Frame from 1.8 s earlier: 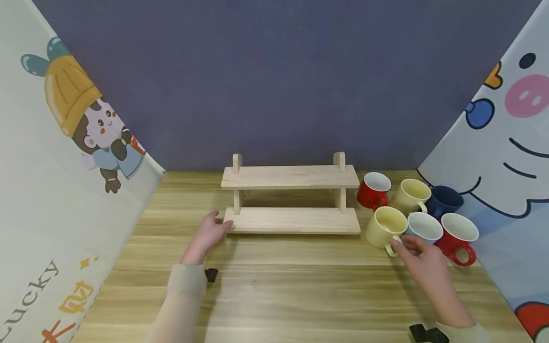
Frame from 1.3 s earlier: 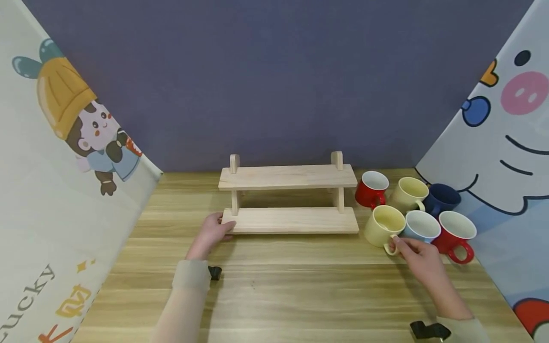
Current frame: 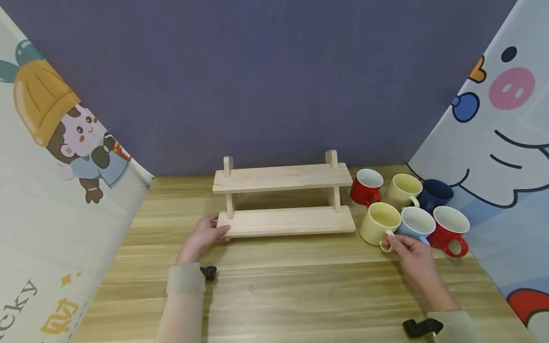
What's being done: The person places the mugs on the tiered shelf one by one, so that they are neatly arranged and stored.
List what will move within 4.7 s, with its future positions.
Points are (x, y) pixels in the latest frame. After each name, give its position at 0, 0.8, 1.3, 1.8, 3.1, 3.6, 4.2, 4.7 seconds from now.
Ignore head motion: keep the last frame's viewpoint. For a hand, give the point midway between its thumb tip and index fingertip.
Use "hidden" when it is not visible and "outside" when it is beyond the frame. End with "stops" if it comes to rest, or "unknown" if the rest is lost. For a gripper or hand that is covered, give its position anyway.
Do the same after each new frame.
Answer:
pale yellow mug: (379, 224) (377, 198) (343, 171) (298, 161) (241, 163) stops
right hand: (393, 239) (388, 216) (350, 186) (299, 174) (235, 175) (237, 175) (267, 175) (312, 178)

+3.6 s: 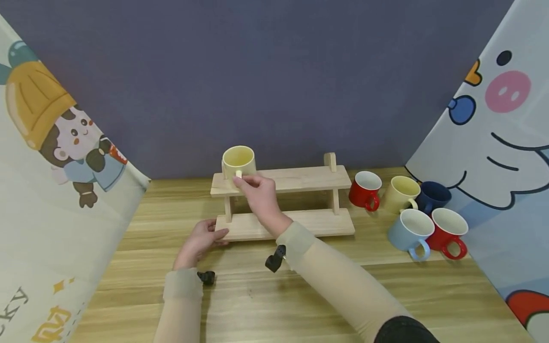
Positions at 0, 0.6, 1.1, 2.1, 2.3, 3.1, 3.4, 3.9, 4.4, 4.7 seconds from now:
right hand: (236, 179) (266, 178) (311, 181) (426, 218) (436, 224) (440, 239) (433, 245) (421, 248) (418, 246) (421, 242)

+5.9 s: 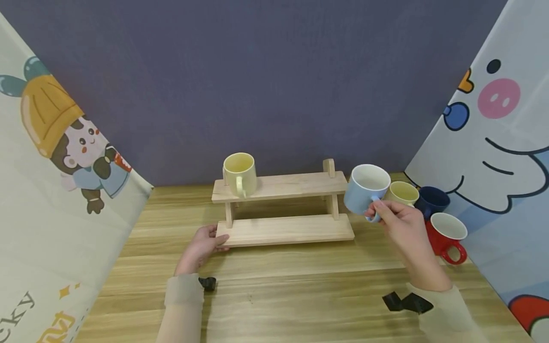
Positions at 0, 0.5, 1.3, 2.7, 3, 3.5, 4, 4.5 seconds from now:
light blue mug: (366, 190) (330, 180) (289, 174) (276, 172) stops
right hand: (376, 207) (335, 195) (290, 187) (273, 183) (276, 184) (293, 185) (324, 186) (365, 190)

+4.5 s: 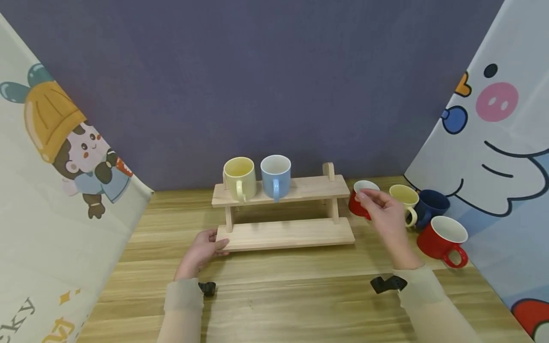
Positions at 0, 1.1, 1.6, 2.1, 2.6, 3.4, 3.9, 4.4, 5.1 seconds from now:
red mug with white interior: (442, 238) (442, 238) (442, 238) (442, 239) (442, 239) (441, 240) (437, 229) (414, 213) (361, 189)
right hand: (364, 194) (469, 223) (484, 246) (472, 254) (468, 252) (463, 254) (453, 245) (430, 228) (375, 198)

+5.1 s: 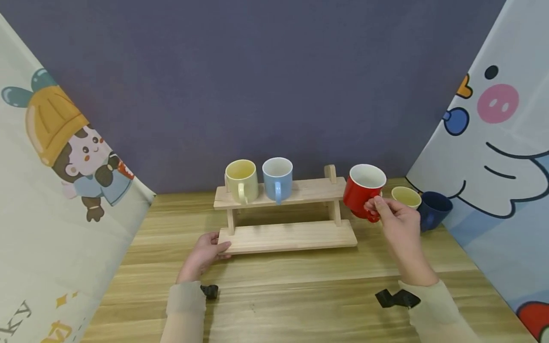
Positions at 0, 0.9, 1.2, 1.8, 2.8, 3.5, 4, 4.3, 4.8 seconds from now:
red mug with white interior: (364, 191) (322, 179) (317, 178) stops
right hand: (378, 200) (327, 186) (321, 185) (319, 185) (331, 190) (382, 197) (389, 204) (385, 206) (378, 208)

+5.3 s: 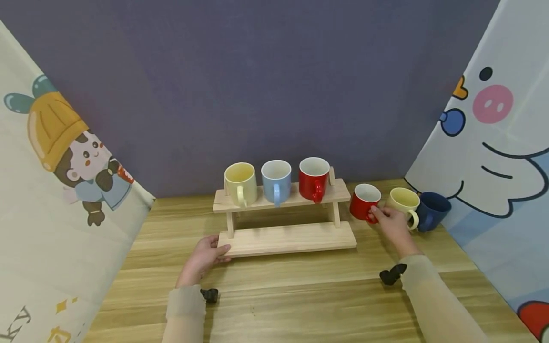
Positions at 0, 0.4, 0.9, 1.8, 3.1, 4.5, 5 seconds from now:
red mug with white interior: (365, 203) (365, 203) (372, 203) (373, 211) (299, 228) (246, 233) (246, 232)
right hand: (377, 210) (376, 209) (383, 208) (383, 222) (304, 246) (244, 251) (242, 251)

